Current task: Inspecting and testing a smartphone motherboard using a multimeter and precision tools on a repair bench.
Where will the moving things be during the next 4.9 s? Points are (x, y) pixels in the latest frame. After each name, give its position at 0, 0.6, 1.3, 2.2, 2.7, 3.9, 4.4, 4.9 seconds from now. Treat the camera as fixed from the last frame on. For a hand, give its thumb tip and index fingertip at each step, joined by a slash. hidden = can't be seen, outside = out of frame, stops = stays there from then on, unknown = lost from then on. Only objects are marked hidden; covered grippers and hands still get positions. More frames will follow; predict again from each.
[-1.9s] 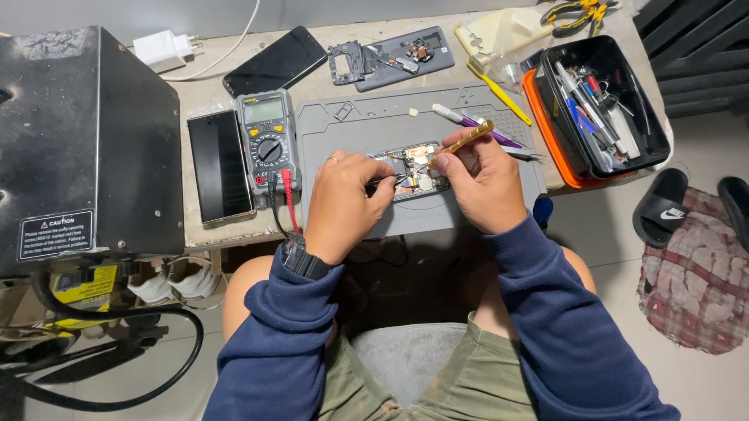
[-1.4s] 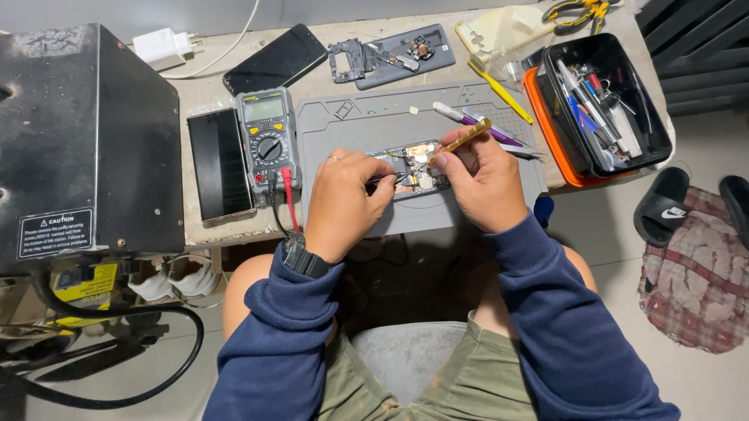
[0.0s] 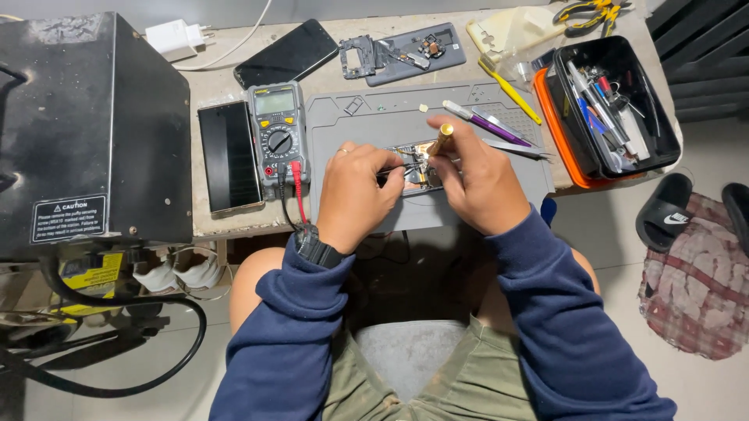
gold precision screwdriver: (439, 143) (444, 140) (444, 147) (439, 140) (444, 138) (441, 139) (440, 140) (529, 128)
metal tweezers: (391, 172) (393, 172) (419, 140) hidden hidden hidden hidden hidden
left hand: (399, 170)/(399, 166) (401, 170)/(401, 166) (431, 145)/(423, 135) (434, 154)/(422, 145) (434, 154)/(424, 145) (436, 154)/(424, 147) (439, 158)/(426, 150) (432, 154)/(423, 147)
right hand: (436, 157)/(434, 119) (439, 147)/(443, 107) (451, 143)/(446, 106) (441, 139)/(438, 100) (433, 141)/(436, 109) (433, 143)/(430, 109) (431, 143)/(430, 113) (530, 132)/(519, 125)

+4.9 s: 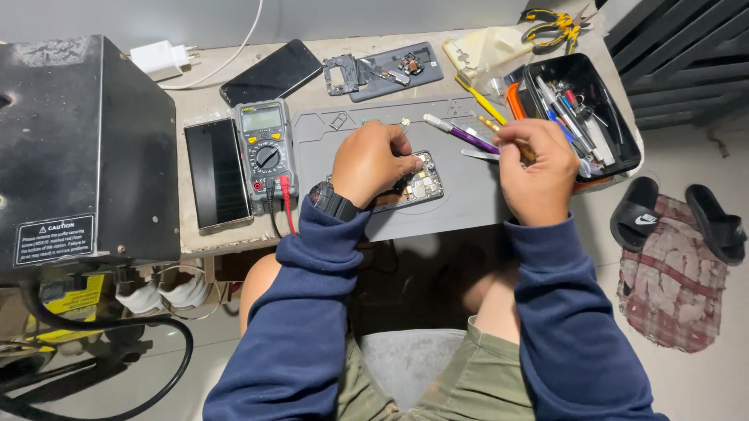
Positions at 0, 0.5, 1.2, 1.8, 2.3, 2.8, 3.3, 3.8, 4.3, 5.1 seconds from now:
opened smartphone with exposed motherboard: (398, 188) (398, 188) (398, 188) (405, 183) (398, 184) (400, 179) (434, 169) (433, 175) (445, 176) (448, 184)
gold precision screwdriver: (506, 137) (466, 167) hidden hidden hidden hidden hidden hidden hidden hidden
metal tweezers: hidden (393, 118) (433, 150) (447, 160) (463, 149) hidden hidden hidden hidden hidden
left hand: (416, 164)/(407, 157) (399, 126)/(410, 106) (431, 152)/(434, 134) (394, 215)/(394, 152) (389, 213)/(382, 156) (395, 205)/(384, 147) (446, 187)/(408, 132) (423, 170)/(417, 139) (437, 176)/(429, 144) (443, 182)/(436, 150)
right hand: (507, 141)/(497, 134) (481, 173)/(470, 165) (444, 170)/(446, 161) (457, 175)/(453, 163) (467, 163)/(469, 154) (447, 168)/(441, 147) (459, 159)/(471, 128) (460, 160)/(473, 126) (457, 154)/(480, 116) (450, 161)/(476, 119)

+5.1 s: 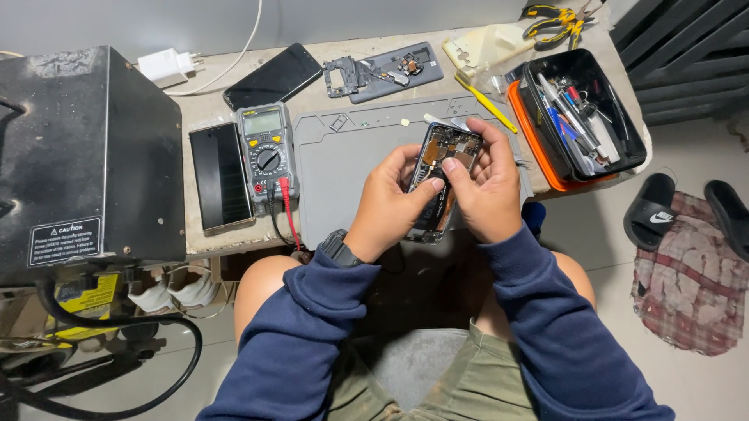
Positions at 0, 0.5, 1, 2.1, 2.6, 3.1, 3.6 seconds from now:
left hand: (442, 181)/(434, 149) (440, 175)/(439, 147) (433, 170)/(441, 158) (428, 173)/(438, 161) (427, 174)/(436, 163) (423, 173)/(431, 163) (422, 176)/(435, 169)
right hand: (448, 159)/(474, 117) (447, 160)/(472, 120) (441, 166)/(466, 124) (436, 174)/(458, 127) (436, 171)/(455, 127) (437, 170)/(452, 125) (436, 176)/(448, 135)

